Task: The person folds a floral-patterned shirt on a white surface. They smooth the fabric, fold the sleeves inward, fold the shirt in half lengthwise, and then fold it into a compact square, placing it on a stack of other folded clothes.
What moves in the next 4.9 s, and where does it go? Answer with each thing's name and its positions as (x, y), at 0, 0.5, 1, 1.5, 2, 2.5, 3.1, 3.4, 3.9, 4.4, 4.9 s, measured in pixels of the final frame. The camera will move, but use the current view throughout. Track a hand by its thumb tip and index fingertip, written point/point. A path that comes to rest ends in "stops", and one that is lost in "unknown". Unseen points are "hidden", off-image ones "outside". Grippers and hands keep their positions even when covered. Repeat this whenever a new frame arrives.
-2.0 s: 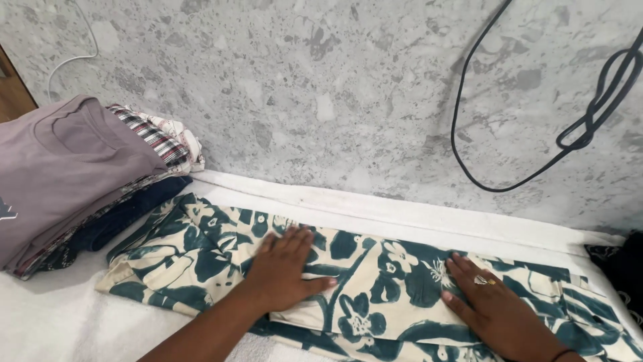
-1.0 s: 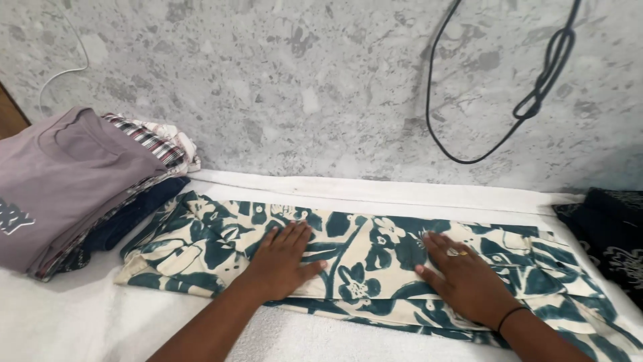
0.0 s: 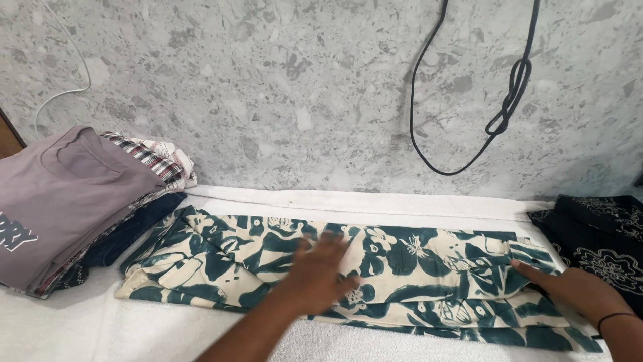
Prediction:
green and cream floral shirt: (357, 274) (352, 270) (351, 265) (324, 262) (303, 263) (303, 267) (304, 269) (306, 272) (304, 271) (306, 266) (308, 266)
left hand: (362, 278)/(346, 240) (415, 286)/(401, 249) (423, 277)/(406, 242) (357, 200)/(390, 214) (359, 208)/(362, 223) (342, 226)/(334, 233) (344, 217)/(336, 207) (358, 262)/(344, 245) (369, 221)/(363, 202) (393, 270)/(354, 237) (413, 273)/(403, 241)
right hand: (563, 293)/(529, 275) (527, 253)/(529, 255) (526, 256)/(545, 253) (396, 215)/(408, 188) (412, 238)/(409, 224) (385, 265)/(383, 231) (355, 244)/(363, 246) (392, 230)/(391, 228) (406, 227)/(407, 222) (417, 234)/(431, 222) (427, 233)/(442, 247)

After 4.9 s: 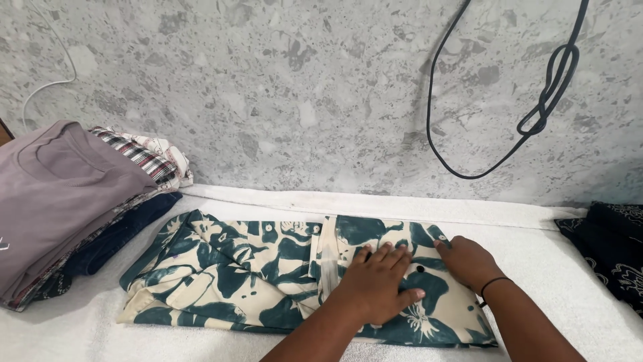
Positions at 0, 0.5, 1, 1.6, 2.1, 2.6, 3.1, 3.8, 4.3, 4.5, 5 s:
green and cream floral shirt: (306, 277) (377, 278) (376, 280) (371, 279) (377, 284) (376, 279) (374, 282) (375, 280) (388, 274) (422, 275) (441, 270)
left hand: (422, 293)/(410, 254) (414, 286)/(401, 250) (399, 265)/(375, 235) (422, 290)/(414, 257) (420, 297)/(401, 251) (419, 296)/(411, 255) (422, 289)/(409, 243) (416, 296)/(401, 243) (414, 290)/(407, 250) (415, 284)/(409, 250) (337, 209)/(352, 229)
right hand: (436, 244)/(452, 259) (499, 244)/(514, 260) (416, 249)/(430, 230) (466, 226)/(456, 221) (411, 254)/(416, 241) (459, 243)/(462, 233) (477, 232)/(492, 223) (478, 251)/(507, 259) (522, 257)/(527, 273) (559, 268)/(564, 277) (544, 225)/(566, 228)

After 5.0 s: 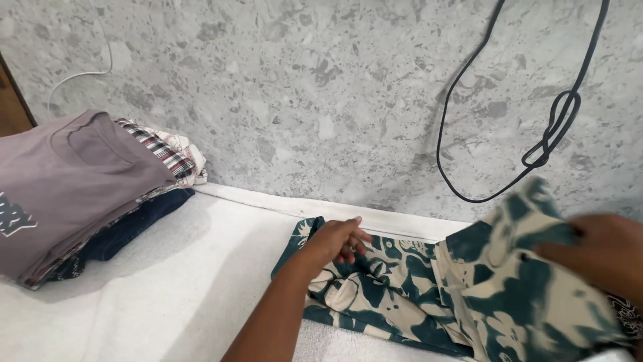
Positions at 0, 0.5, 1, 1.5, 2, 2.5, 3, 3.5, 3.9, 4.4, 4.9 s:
green and cream floral shirt: (447, 287) (364, 289) (367, 277) (420, 286) (413, 289) (424, 290) (424, 273) stops
left hand: (359, 219)/(369, 239) (326, 219)/(334, 243) (312, 249)/(310, 233) (362, 260)/(339, 251) (407, 267)/(401, 237) (393, 252)/(354, 229) (360, 245)/(349, 223) (402, 289)/(393, 247) (394, 324)/(379, 247) (397, 262)/(381, 239) (381, 263)/(371, 235)
right hand: (548, 252)/(568, 256) (332, 238)/(340, 249) (412, 245)/(426, 280) (456, 259)/(459, 265) (419, 269)/(424, 248) (456, 254)/(463, 250) (465, 255)/(483, 239) (407, 303)/(415, 251) (445, 319)/(442, 252) (443, 317)/(442, 307) (449, 340)/(443, 328)

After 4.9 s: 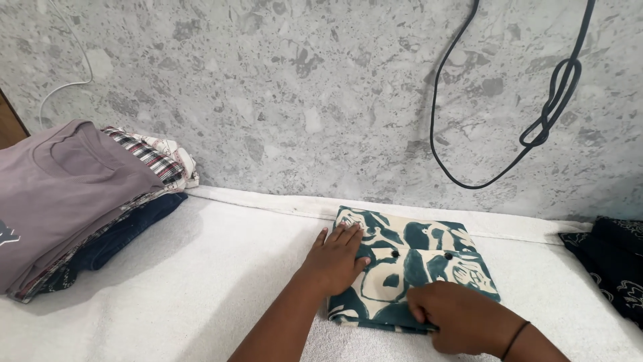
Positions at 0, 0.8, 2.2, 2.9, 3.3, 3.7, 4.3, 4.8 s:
left hand: (369, 258)/(360, 229) (366, 257)/(366, 230) (400, 283)/(368, 232) (371, 257)/(347, 228) (388, 260)/(376, 227) (372, 257)/(354, 232) (405, 277)/(394, 244) (351, 250)/(333, 258)
right hand: (437, 335)/(431, 323) (442, 314)/(438, 318) (432, 236)/(446, 227) (439, 289)/(453, 242) (417, 263)/(426, 236) (429, 261)/(435, 240) (418, 267)/(424, 242) (450, 254)/(484, 256)

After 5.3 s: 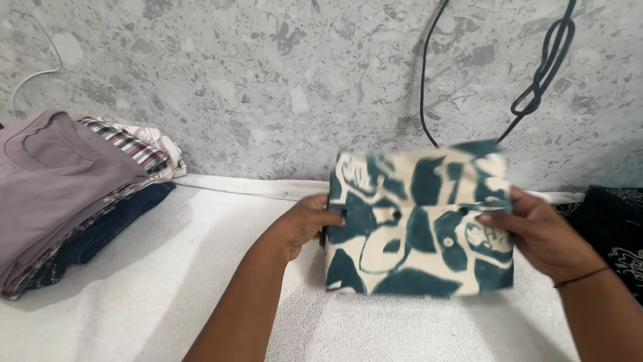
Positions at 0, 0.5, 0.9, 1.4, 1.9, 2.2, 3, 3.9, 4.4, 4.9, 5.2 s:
green and cream floral shirt: (417, 221) (411, 261) (406, 261) (407, 262) (407, 261) (407, 260) (410, 262) (412, 265) (408, 267) (412, 263) (422, 257)
left hand: (346, 222)/(348, 214) (326, 244)/(343, 240) (396, 245)/(390, 221) (403, 266)/(385, 225) (388, 248)/(382, 223) (379, 236)/(373, 216) (344, 217)/(334, 216) (406, 339)/(412, 240) (394, 251)/(373, 222) (345, 282)/(322, 277) (339, 231)/(338, 219)
right hand: (485, 219)/(476, 201) (502, 230)/(485, 215) (404, 253)/(403, 225) (445, 220)/(454, 215) (398, 274)/(412, 223) (415, 301)/(406, 221) (389, 299)/(377, 277) (440, 233)/(445, 221) (404, 266)/(405, 231) (463, 213)/(481, 212) (495, 230)/(490, 232)

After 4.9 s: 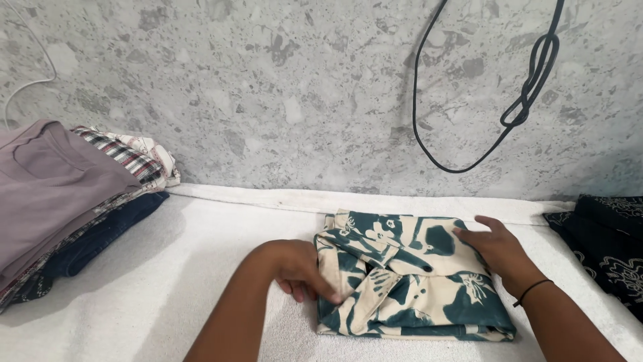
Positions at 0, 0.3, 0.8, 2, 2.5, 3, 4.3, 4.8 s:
green and cream floral shirt: (407, 277) (417, 270) (434, 277) (429, 283) (425, 278) (423, 278) (421, 281) (419, 283)
left hand: (339, 296)/(317, 290) (334, 244)/(334, 232) (353, 253)/(332, 242) (377, 253)/(350, 217) (358, 243)/(347, 219) (378, 248)/(369, 221) (365, 257)/(364, 225) (391, 273)/(378, 235)
right hand: (457, 227)/(475, 226) (488, 243)/(484, 246) (471, 252)/(482, 263) (438, 250)/(454, 224) (452, 245)/(461, 244) (441, 236)/(449, 217) (438, 288)/(448, 231) (414, 261)/(422, 233)

